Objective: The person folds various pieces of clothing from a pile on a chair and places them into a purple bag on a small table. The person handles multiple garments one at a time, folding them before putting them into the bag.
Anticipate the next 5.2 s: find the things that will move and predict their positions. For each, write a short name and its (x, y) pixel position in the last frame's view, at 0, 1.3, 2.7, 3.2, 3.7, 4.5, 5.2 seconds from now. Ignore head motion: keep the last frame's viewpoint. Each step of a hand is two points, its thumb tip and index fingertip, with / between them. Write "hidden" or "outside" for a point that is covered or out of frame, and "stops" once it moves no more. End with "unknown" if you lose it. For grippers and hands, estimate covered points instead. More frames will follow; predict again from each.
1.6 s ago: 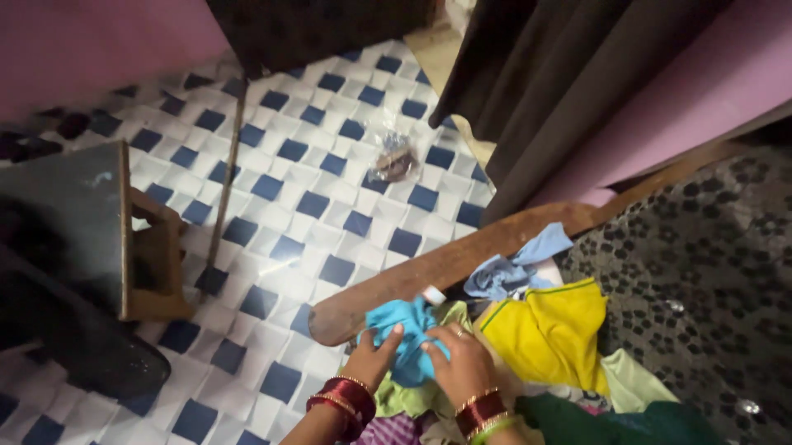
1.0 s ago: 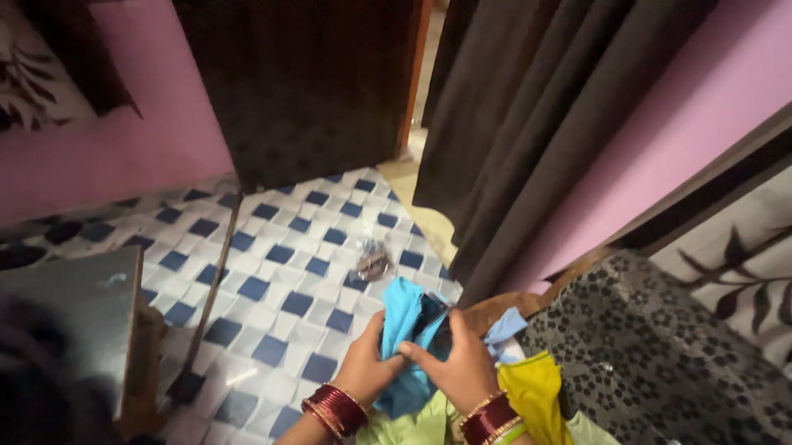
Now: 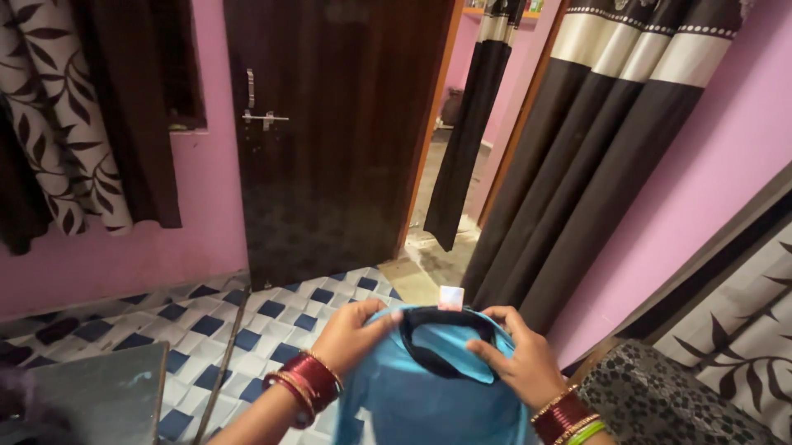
turquoise shirt: (431, 389) (369, 435) (363, 438) outside outside outside outside
purple duffel bag: (25, 408) (25, 408) (25, 408) (25, 408) (25, 408) (25, 408) outside
left hand: (397, 319)/(393, 323) (355, 389)/(348, 327) (316, 414)/(314, 413) outside/(344, 404) outside/(297, 385) outside outside
right hand: (469, 343)/(487, 318) (414, 398)/(407, 377) (405, 370)/(406, 364) (415, 340)/(421, 338) outside/(321, 427) outside outside

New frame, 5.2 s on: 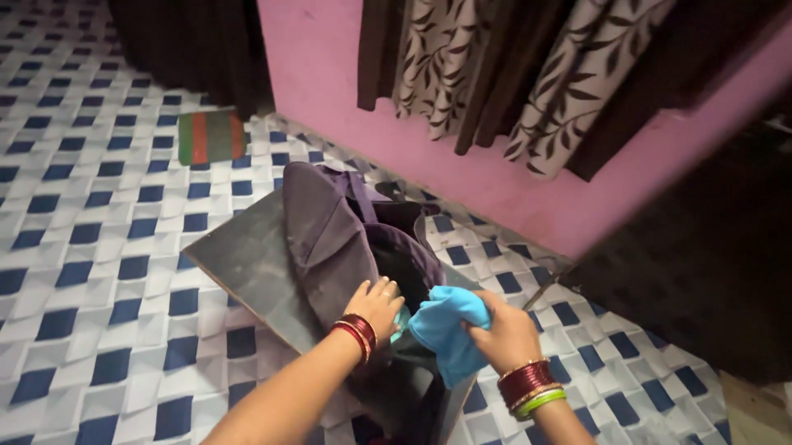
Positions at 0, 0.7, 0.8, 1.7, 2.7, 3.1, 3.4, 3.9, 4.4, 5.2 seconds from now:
turquoise shirt: (449, 328) (388, 267) (378, 253) (382, 304) stops
purple duffel bag: (361, 266) (380, 251) (378, 249) (366, 259) hidden hidden hidden hidden hidden hidden
left hand: (398, 330)/(401, 299) (349, 342)/(353, 321) (349, 342)/(354, 321) (379, 346)/(388, 316) outside outside outside outside outside unknown
right hand: (465, 323)/(471, 296) (402, 266)/(401, 243) (396, 277)/(388, 254) (418, 331)/(423, 315) outside outside outside outside outside unknown

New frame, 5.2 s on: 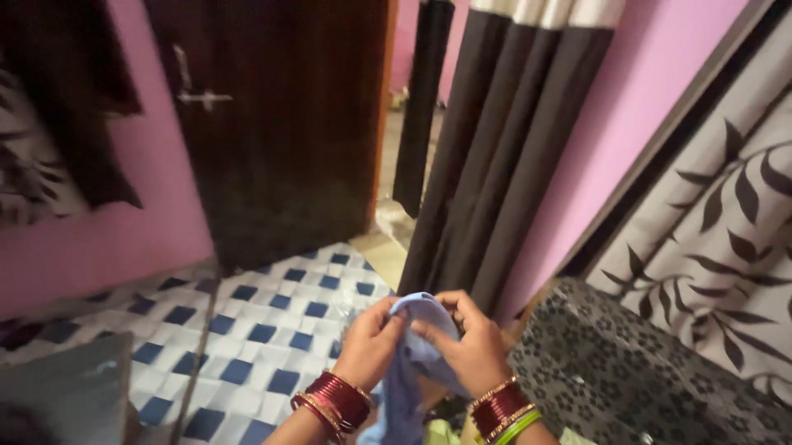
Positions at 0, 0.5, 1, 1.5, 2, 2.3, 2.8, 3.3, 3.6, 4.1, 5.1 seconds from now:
pale blue garment: (412, 358) (267, 398) outside outside outside outside outside (243, 417) (192, 424) outside (121, 405)
left hand: (407, 316)/(416, 314) (233, 354)/(229, 329) outside/(195, 403) (141, 427)/(152, 363) outside/(133, 384) outside/(106, 417) outside outside outside/(156, 421) outside/(123, 401) outside
right hand: (418, 329)/(430, 312) (320, 321)/(316, 313) (281, 361)/(280, 348) (186, 411)/(213, 391) outside/(76, 410) outside/(99, 422) (177, 430)/(171, 418) (262, 325)/(277, 310) (271, 341)/(265, 333) outside/(193, 433) (86, 357)/(91, 337)

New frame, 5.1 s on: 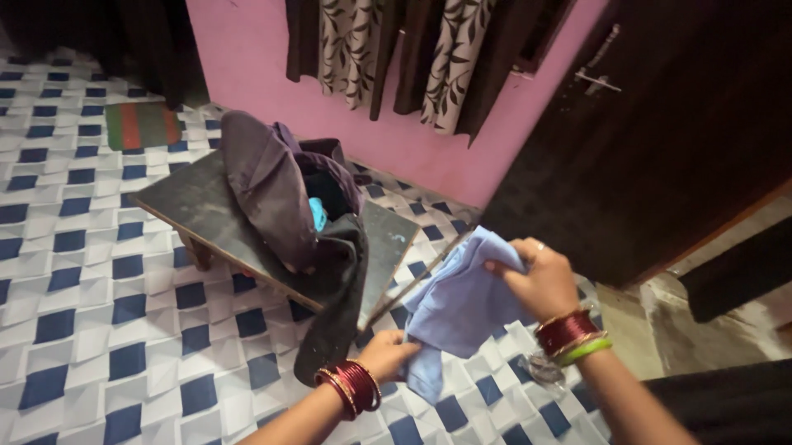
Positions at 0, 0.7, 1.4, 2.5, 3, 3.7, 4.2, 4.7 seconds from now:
pale blue garment: (458, 303) (364, 265) (377, 212) (318, 206) stops
purple duffel bag: (293, 195) (293, 195) (300, 169) (315, 144) (306, 150) (285, 207) stops
left hand: (424, 341)/(433, 344) (360, 272)/(365, 251) (332, 208)/(336, 192) (295, 188)/(291, 182) (305, 193)/(305, 178) (439, 336)/(459, 313) outside outside
right hand: (490, 266)/(499, 252) (363, 254)/(384, 241) (381, 194)/(385, 191) (335, 240)/(309, 228) (335, 204)/(335, 193) (483, 359)/(503, 342) outside outside

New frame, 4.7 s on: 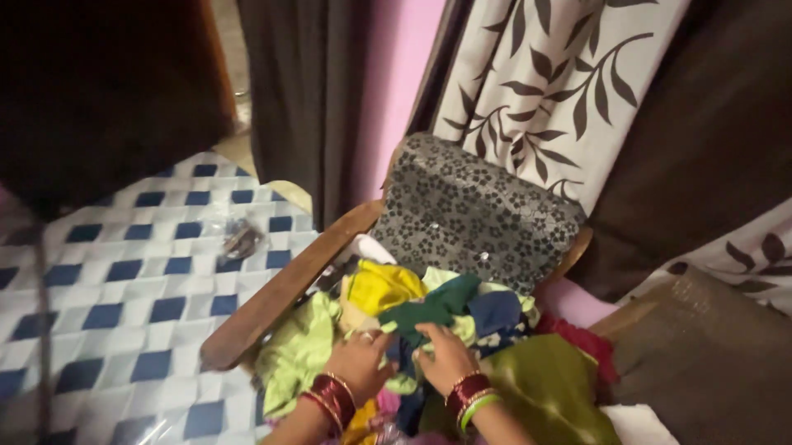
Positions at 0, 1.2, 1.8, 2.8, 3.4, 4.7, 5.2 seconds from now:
dark green garment: (431, 309) (418, 285) (361, 323) outside outside outside outside
left hand: (395, 367)/(392, 337) (401, 298)/(395, 297) (370, 353)/(362, 319) outside outside outside outside
right hand: (417, 360)/(419, 333) (430, 248)/(432, 240) (421, 382)/(417, 340) outside outside outside outside

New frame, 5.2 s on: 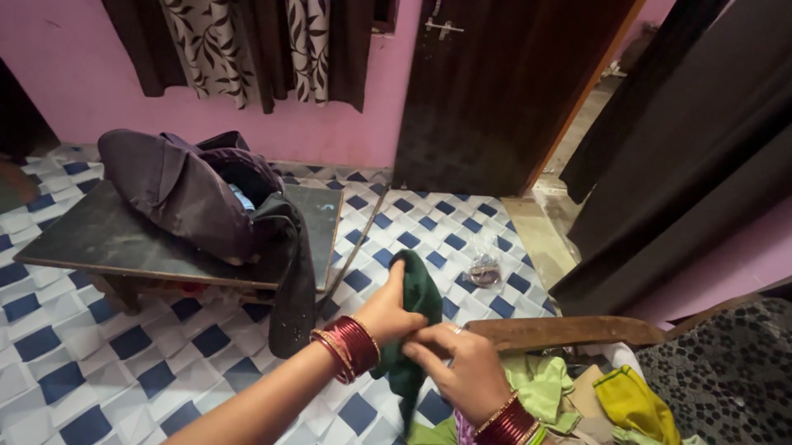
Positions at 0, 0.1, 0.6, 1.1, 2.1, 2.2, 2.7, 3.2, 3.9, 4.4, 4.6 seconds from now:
dark green garment: (411, 328) (404, 337) (416, 383) (451, 297) (382, 254) (372, 233) (317, 167) (257, 151) (191, 166) (192, 196) (202, 200)
purple duffel bag: (192, 198) (192, 198) (192, 198) (192, 198) (192, 198) (192, 198) (220, 150) (204, 166) (201, 159) (208, 149) (210, 146)
left hand: (427, 318)/(402, 259) (411, 325)/(424, 267) (421, 309)/(421, 289) (450, 363)/(421, 322) (372, 237)/(389, 213) (364, 214)/(374, 195) (263, 190)/(257, 181) (239, 167)/(236, 162) (147, 184)/(145, 167) (152, 178)/(141, 159) (156, 172)/(147, 153)
right hand: (412, 345)/(419, 328) (421, 338)/(441, 300) (446, 299)/(442, 301) (496, 270)/(487, 260) (388, 252)/(390, 239) (376, 229)/(379, 226) (316, 156)/(318, 154) (259, 141)/(266, 136) (190, 153)/(191, 151) (218, 208)/(195, 209) (233, 216)/(211, 217)

